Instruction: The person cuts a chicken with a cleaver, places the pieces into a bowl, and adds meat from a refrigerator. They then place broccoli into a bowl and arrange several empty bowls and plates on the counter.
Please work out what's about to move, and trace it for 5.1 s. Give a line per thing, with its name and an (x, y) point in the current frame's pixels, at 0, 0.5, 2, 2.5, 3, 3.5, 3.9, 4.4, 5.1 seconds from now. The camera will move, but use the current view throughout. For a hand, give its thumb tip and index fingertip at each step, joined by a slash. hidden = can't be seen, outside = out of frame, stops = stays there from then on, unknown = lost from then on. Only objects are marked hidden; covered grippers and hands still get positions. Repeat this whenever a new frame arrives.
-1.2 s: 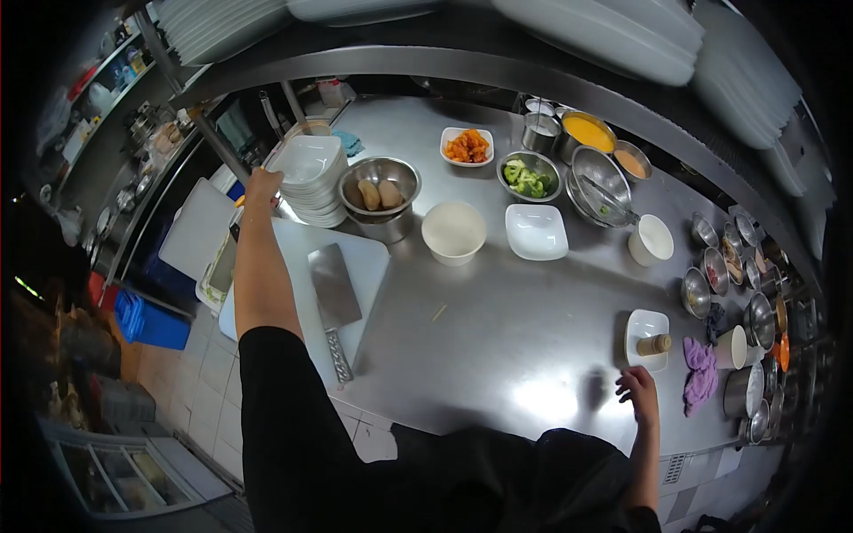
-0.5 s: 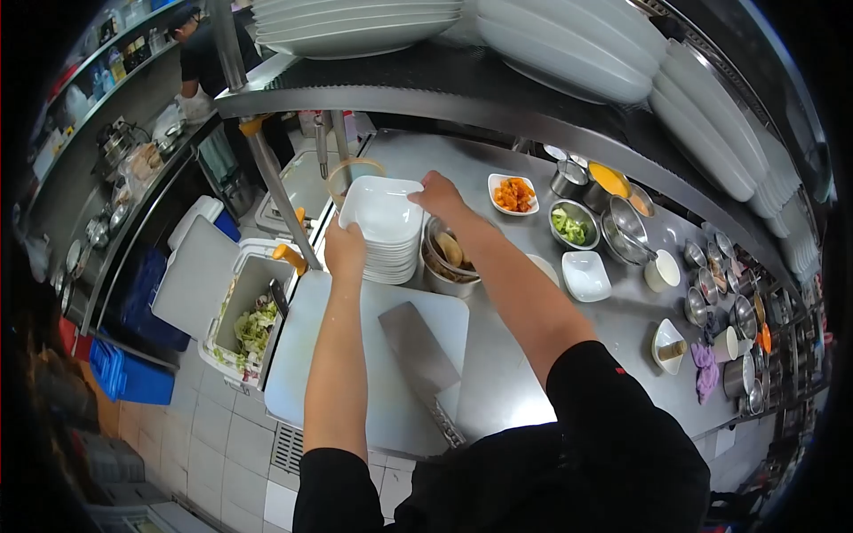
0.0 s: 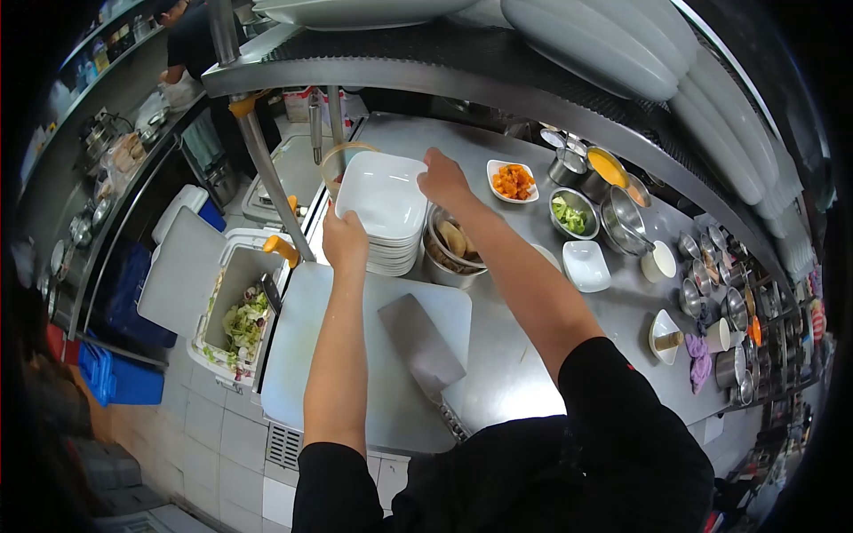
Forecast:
white square dish: (382, 195) (521, 218) (526, 378) stops
left hand: (347, 214)/(339, 206) (397, 263)/(396, 260) (476, 308)/(470, 313) (430, 275)/(424, 267) (452, 351)/(446, 339) (580, 300)/(571, 294) (530, 239)/(521, 241) (492, 198)/(490, 201) (499, 189)/(495, 193)
right hand: (428, 177)/(428, 164) (568, 212)/(577, 207) (584, 380)/(588, 380) (559, 376)/(559, 373) (636, 388)/(631, 381) (664, 399)/(661, 394) (663, 408)/(659, 406) stops

